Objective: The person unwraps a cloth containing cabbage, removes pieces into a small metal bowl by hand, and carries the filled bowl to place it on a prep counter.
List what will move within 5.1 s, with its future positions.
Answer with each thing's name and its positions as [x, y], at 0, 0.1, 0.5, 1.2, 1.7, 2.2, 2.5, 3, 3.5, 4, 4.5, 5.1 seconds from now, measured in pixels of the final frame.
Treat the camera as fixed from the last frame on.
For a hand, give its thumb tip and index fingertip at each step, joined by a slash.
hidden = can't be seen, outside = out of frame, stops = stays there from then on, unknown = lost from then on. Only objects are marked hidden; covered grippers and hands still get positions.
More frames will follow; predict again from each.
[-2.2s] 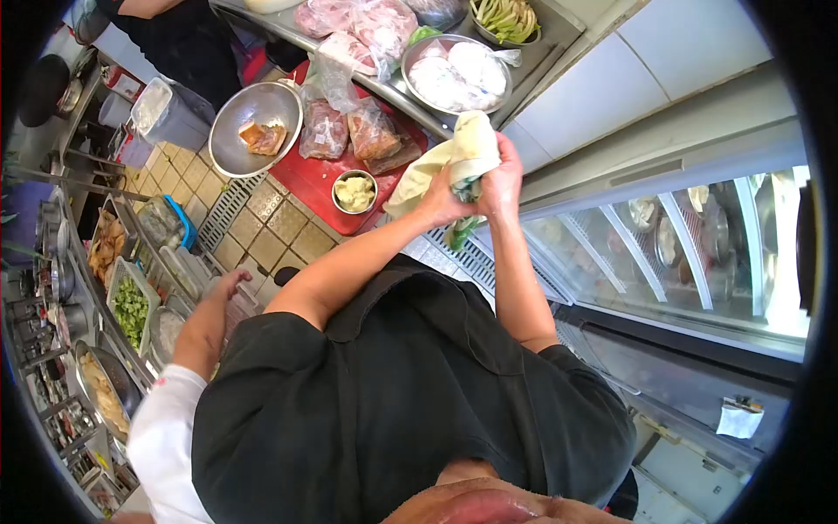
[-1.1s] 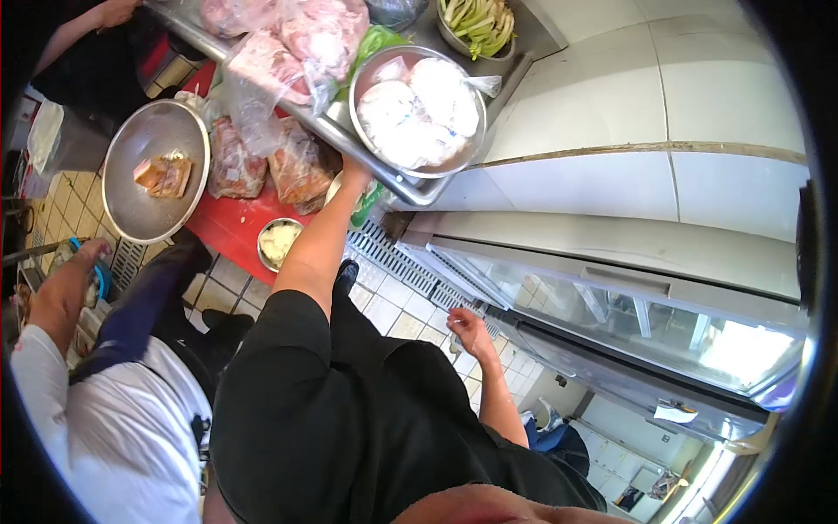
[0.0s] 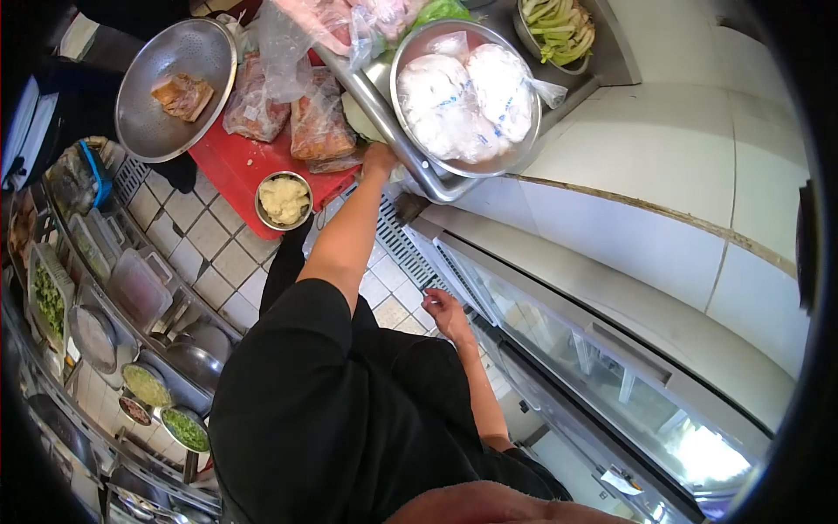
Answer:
cream and green cloth-like bag: [361, 119] [359, 116] [367, 168] [370, 146] [379, 138] [388, 150] stops
small metal bowl of pale yellow food: [284, 200] [284, 200] [284, 200] [284, 200] [284, 200] [284, 200] [284, 200] [286, 205] [318, 233] [369, 283] [357, 284] [405, 325]
left hand: [396, 154]/[380, 142] [392, 142]/[372, 134] [412, 140]/[401, 117] [404, 164]/[381, 136] [396, 135]/[386, 130] [381, 161]/[364, 139] [267, 209]/[257, 208] [263, 214]/[263, 212] [290, 231]/[287, 232] [249, 164]/[249, 157] [301, 214]/[301, 209] [399, 332]/[394, 299]
right hand: [424, 305]/[427, 294] [421, 305]/[424, 294] [414, 300]/[416, 291] [406, 289]/[409, 280] [405, 289]/[406, 279] [399, 281]/[400, 273] [395, 284]/[395, 276] [360, 261]/[363, 252] [330, 254]/[332, 245] [374, 303]/[372, 302] [368, 307]/[366, 302] [415, 352]/[411, 342]

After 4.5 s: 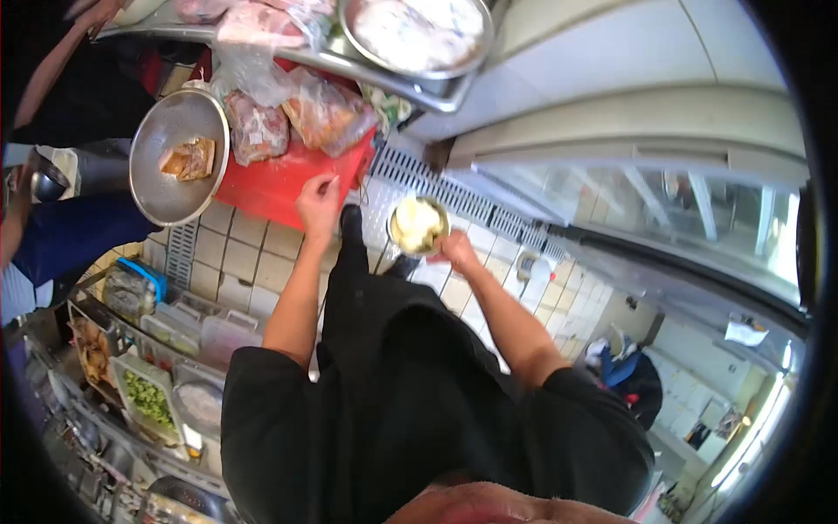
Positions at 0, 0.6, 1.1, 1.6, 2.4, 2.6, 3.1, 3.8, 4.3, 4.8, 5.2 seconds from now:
small metal bowl of pale yellow food: [418, 225] [470, 229] [517, 226] [516, 211] [516, 208] [515, 194] [475, 175] [476, 184] [448, 190] [368, 221] [376, 209]
left hand: [336, 179]/[334, 177] [469, 236]/[452, 213] [518, 225]/[509, 205] [519, 203]/[509, 192] [522, 191]/[511, 180] [517, 177]/[507, 169] [469, 158]/[457, 145] [464, 181]/[464, 171] [435, 199]/[432, 184] [352, 238]/[350, 218] [362, 229]/[362, 208]
right hand: [437, 240]/[434, 238] [495, 253]/[488, 248] [535, 259]/[547, 241] [543, 229]/[545, 216] [553, 220]/[547, 206] [561, 214]/[557, 200] [519, 180]/[514, 171] [557, 201]/[552, 191] [549, 227]/[545, 223] [525, 283]/[521, 285] [536, 250]/[532, 249]

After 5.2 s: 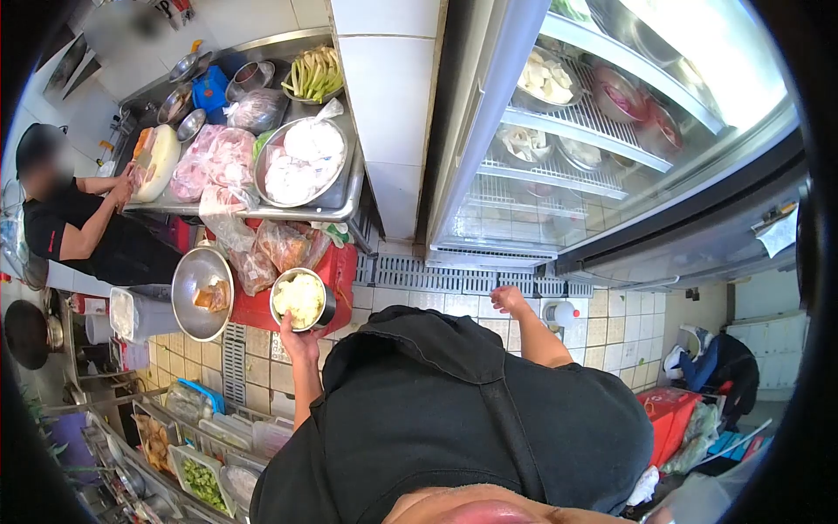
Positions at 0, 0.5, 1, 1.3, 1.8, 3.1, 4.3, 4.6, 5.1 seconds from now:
small metal bowl of pale yellow food: [300, 300] [301, 301] [304, 294] [294, 310] [290, 375] [292, 501] [561, 492] [614, 470] [625, 471]
left hand: [286, 313]/[293, 302] [288, 313]/[295, 303] [291, 307]/[298, 298] [284, 326]/[291, 316] [286, 393]/[288, 384] [303, 514]/[299, 503] [576, 489]/[567, 487] [625, 465]/[618, 465] [636, 469]/[629, 466]
right hand: [492, 296]/[490, 296] [498, 321]/[494, 321] [494, 314]/[494, 312] [489, 307]/[488, 306] [456, 280]/[456, 284] [311, 395]/[305, 389] [412, 485]/[399, 487] outside outside

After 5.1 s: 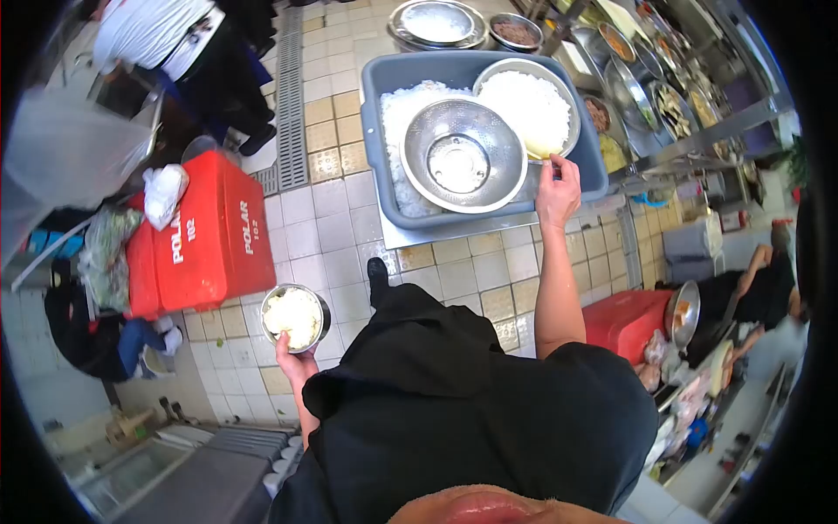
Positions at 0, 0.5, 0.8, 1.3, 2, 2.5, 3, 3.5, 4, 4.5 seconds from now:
small metal bowl of pale yellow food: [293, 318] [282, 182] [321, 125] [322, 86] [375, 80] [374, 81] [369, 81] [363, 85] [368, 96] [364, 96]
left hand: [281, 333]/[283, 322] [263, 187]/[272, 181] [295, 122]/[311, 119] [297, 81]/[319, 77] [349, 77]/[371, 75] [347, 78]/[371, 76] [342, 79]/[364, 75] [337, 82]/[360, 77] [342, 85]/[365, 89] [339, 87]/[363, 89]
right hand: [549, 165]/[554, 158] [558, 166]/[558, 165] [555, 169]/[556, 168] [533, 173]/[532, 170] [532, 175]/[532, 174] [519, 172]/[514, 146] [478, 182]/[498, 177] [473, 177]/[483, 177] [477, 181]/[479, 182] [478, 181]/[478, 184]

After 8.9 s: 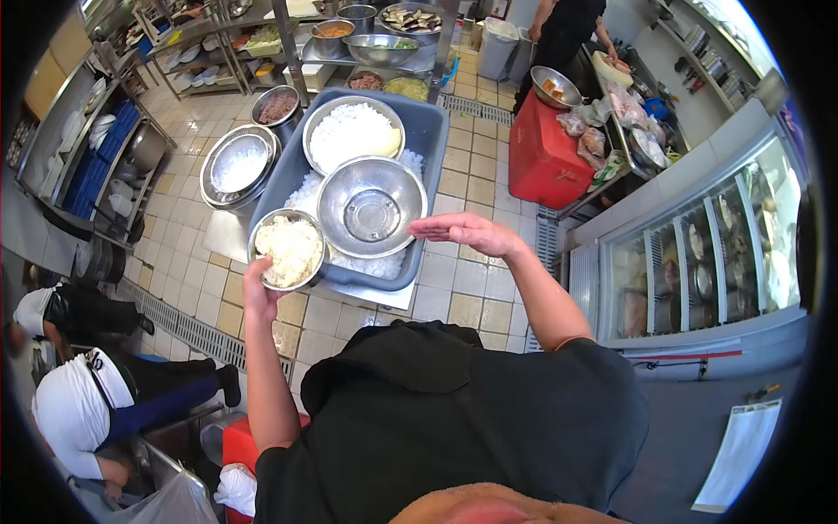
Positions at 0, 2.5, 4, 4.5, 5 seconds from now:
right hand: [453, 228]/[418, 223] [326, 100]/[302, 79] [466, 213]/[457, 216] [421, 217]/[429, 202] [388, 238]/[390, 223]

